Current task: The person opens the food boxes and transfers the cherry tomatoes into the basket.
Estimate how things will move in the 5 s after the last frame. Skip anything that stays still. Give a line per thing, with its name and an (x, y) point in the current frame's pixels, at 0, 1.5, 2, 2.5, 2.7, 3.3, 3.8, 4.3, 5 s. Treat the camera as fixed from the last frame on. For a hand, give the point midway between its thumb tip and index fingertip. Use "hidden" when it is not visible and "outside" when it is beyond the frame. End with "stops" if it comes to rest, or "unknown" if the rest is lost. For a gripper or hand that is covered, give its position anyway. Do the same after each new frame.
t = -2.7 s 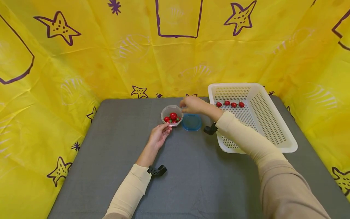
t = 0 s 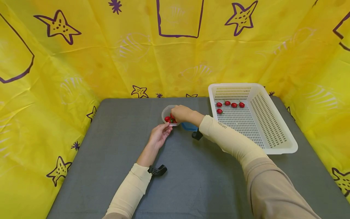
red cherry tomato: hidden (185, 105) (191, 100) (203, 96) (208, 96) (221, 96) (225, 100) (224, 107) (224, 108)
right hand: (173, 120) (181, 105) (187, 99) (200, 94) (206, 93) (219, 93) (223, 100) (221, 105) (223, 108)

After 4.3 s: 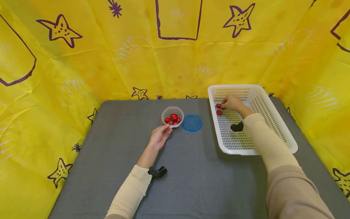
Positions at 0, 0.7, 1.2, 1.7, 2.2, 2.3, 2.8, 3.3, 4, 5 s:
right hand: (221, 106) (223, 109) (223, 103) (218, 98) (204, 96) (201, 96) (190, 99) (182, 104) (171, 114) (171, 120)

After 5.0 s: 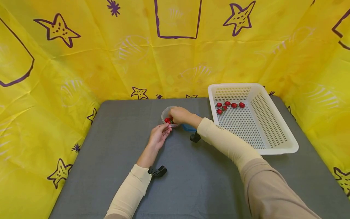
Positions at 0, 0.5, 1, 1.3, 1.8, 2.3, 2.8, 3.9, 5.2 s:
red cherry tomato: hidden hidden hidden hidden (172, 117) (174, 112) (181, 102) (214, 94) (230, 106)
right hand: (170, 120) (170, 120) (170, 120) (170, 120) (170, 120) (171, 115) (177, 105) (211, 94) (229, 106)

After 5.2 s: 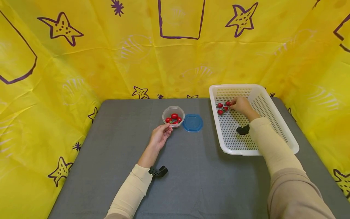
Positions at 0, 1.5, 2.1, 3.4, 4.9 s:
right hand: (230, 106) (219, 96) (200, 98) (173, 111) (167, 122)

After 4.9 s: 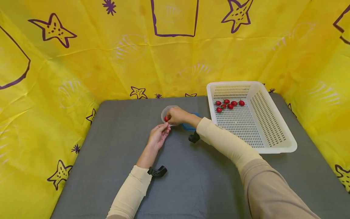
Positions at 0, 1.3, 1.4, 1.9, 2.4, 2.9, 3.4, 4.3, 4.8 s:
red cherry tomato: hidden (169, 118) (169, 117) (171, 113) (175, 107) (184, 96) (201, 92) (229, 98) (234, 103)
right hand: (165, 122) (166, 120) (166, 119) (167, 113) (171, 107) (182, 96) (200, 90) (230, 95) (235, 100)

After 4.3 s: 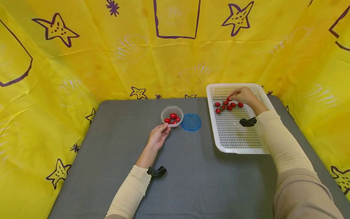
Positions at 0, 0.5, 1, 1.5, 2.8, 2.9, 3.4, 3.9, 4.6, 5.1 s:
red cherry tomato: (229, 99) (233, 104) (234, 106) stops
right hand: (229, 97) (234, 102) (234, 105) (235, 107) (223, 92) (220, 92) (204, 91) (188, 92) (173, 105) (168, 113)

